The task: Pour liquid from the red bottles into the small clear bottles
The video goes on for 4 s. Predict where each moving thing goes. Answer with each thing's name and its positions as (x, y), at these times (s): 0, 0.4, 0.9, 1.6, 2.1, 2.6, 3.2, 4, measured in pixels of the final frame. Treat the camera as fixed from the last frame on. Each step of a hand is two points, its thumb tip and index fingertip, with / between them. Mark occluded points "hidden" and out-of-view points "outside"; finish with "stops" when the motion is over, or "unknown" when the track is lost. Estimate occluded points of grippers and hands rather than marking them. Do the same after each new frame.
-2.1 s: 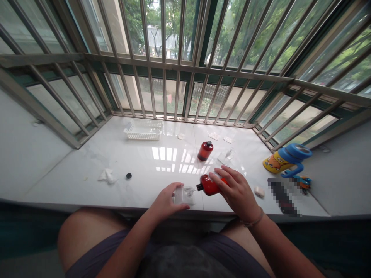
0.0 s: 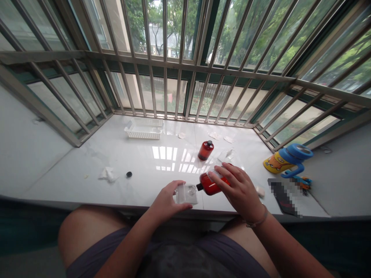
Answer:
right hand: (222, 180)/(210, 175) (221, 179)/(209, 174) (221, 177)/(208, 173) (218, 176)/(206, 172) (217, 176)/(206, 172) (217, 176)/(205, 172) (216, 175)/(203, 174) (213, 175)/(200, 174)

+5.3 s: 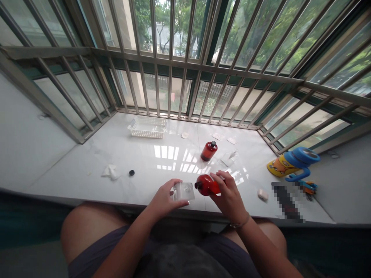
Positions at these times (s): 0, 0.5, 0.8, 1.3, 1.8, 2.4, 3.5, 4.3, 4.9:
large red bottle: (209, 185) (228, 186) (227, 184) (228, 185) (228, 185) (228, 185) (227, 184) (229, 181) (229, 181)
small clear square bottle: (183, 192) (170, 165) (174, 161) (173, 166) (173, 166) (173, 166) (173, 166) (173, 166) (171, 161)
white pump cap: (113, 172) (113, 172) (113, 172) (113, 172) (113, 172) (127, 175) (147, 168) (203, 186) (237, 198)
left hand: (188, 203)/(183, 183) (172, 171)/(166, 161) (175, 167)/(170, 157) (151, 165)/(146, 159) (105, 172)/(102, 172) (132, 171)/(129, 167) (155, 165)/(150, 163) (176, 187)/(177, 184) (178, 166)/(171, 152)
right hand: (211, 186)/(210, 174) (220, 188)/(231, 180) (220, 187)/(230, 180) (220, 188)/(231, 181) (220, 188)/(231, 180) (220, 187)/(231, 180) (220, 187)/(232, 179) (225, 201)/(223, 195) (238, 198)/(238, 194)

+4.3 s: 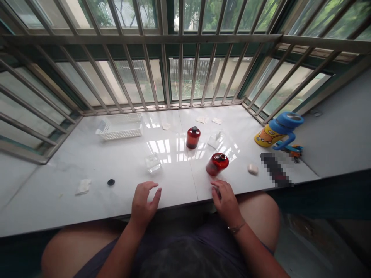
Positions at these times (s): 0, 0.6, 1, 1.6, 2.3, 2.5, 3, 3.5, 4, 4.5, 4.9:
small clear square bottle: (153, 164) (149, 161) (159, 162) (163, 164) (163, 167) stops
white pump cap: (189, 179) (227, 179) (218, 190) (165, 163) (158, 163) stops
left hand: (158, 189)/(158, 186) (158, 164)/(147, 150) (168, 165)/(161, 155) (170, 170)/(161, 154) (170, 169)/(161, 155) (169, 168)/(160, 155) (170, 168)/(160, 156) (169, 169)/(157, 152) (169, 169)/(157, 152) (169, 168)/(157, 152) (164, 166)/(157, 152)
right hand: (215, 188)/(211, 182) (228, 181)/(228, 176) (216, 191)/(216, 186) (163, 163)/(162, 160) (157, 166)/(162, 149) (159, 166)/(169, 151) (163, 169)/(170, 155) (164, 171)/(169, 154) (164, 172)/(170, 156) (164, 170)/(169, 156) (159, 166)/(162, 161)

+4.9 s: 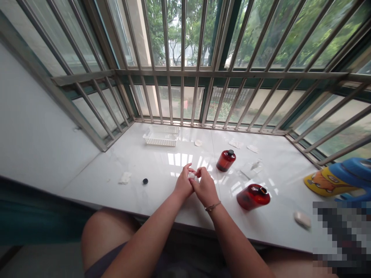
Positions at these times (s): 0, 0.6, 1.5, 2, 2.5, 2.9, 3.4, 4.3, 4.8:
large red bottle: (253, 197) (253, 197) (253, 197) (252, 197) (258, 195) (257, 195) (258, 195) (284, 197) (283, 197)
small clear square bottle: (192, 181) (189, 184) (192, 184) (192, 184) (192, 184) (192, 184) (192, 184) (193, 183) (248, 195)
black bottle cap: (145, 181) (145, 181) (214, 206) (271, 192) (264, 189) (262, 189) (262, 191) (298, 191) (296, 192)
white pump cap: (193, 176) (193, 180) (193, 179) (193, 179) (193, 179) (193, 179) (193, 179) (193, 179) (251, 191)
left hand: (195, 180)/(191, 165) (186, 193)/(174, 169) (215, 203)/(217, 203) (270, 223)/(254, 184) (273, 208)/(264, 176) (271, 208)/(263, 176) (268, 208)/(262, 179) (197, 186)/(188, 174) (200, 188)/(197, 176)
right hand: (192, 179)/(196, 174) (195, 186)/(198, 178) (216, 210)/(213, 198) (270, 193)/(269, 188) (283, 199)/(283, 195) (277, 196)/(281, 192) (264, 194)/(273, 190) (284, 198)/(290, 194) (250, 210)/(253, 202)

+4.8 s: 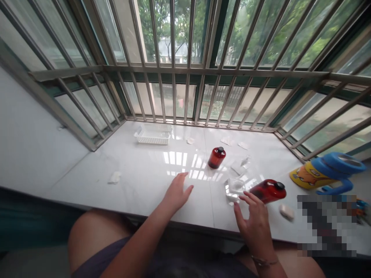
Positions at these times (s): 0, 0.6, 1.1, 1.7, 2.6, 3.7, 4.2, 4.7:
small red bottle: (217, 158) (217, 158) (217, 158) (217, 158) (217, 158) (217, 158) (164, 177) (164, 180)
small clear square bottle: (240, 166) (240, 166) (240, 166) (240, 166) (240, 166) (240, 166) (238, 165) (191, 190)
crumpled white tissue: (115, 178) (139, 180) (214, 216) (160, 195) (148, 193) (116, 184) stops
left hand: (190, 186)/(188, 173) (139, 185)/(141, 181) (211, 226)/(218, 218) (155, 205)/(161, 197) (144, 197)/(145, 196) (171, 186)/(162, 167) (172, 182)/(165, 166) (171, 178)/(169, 170)
right hand: (236, 205)/(239, 197) (233, 208)/(235, 200) (235, 211)/(235, 204) (228, 211)/(226, 207) (236, 213)/(235, 209) (186, 166)/(187, 155) (229, 148)/(233, 147) (187, 187)/(182, 179)

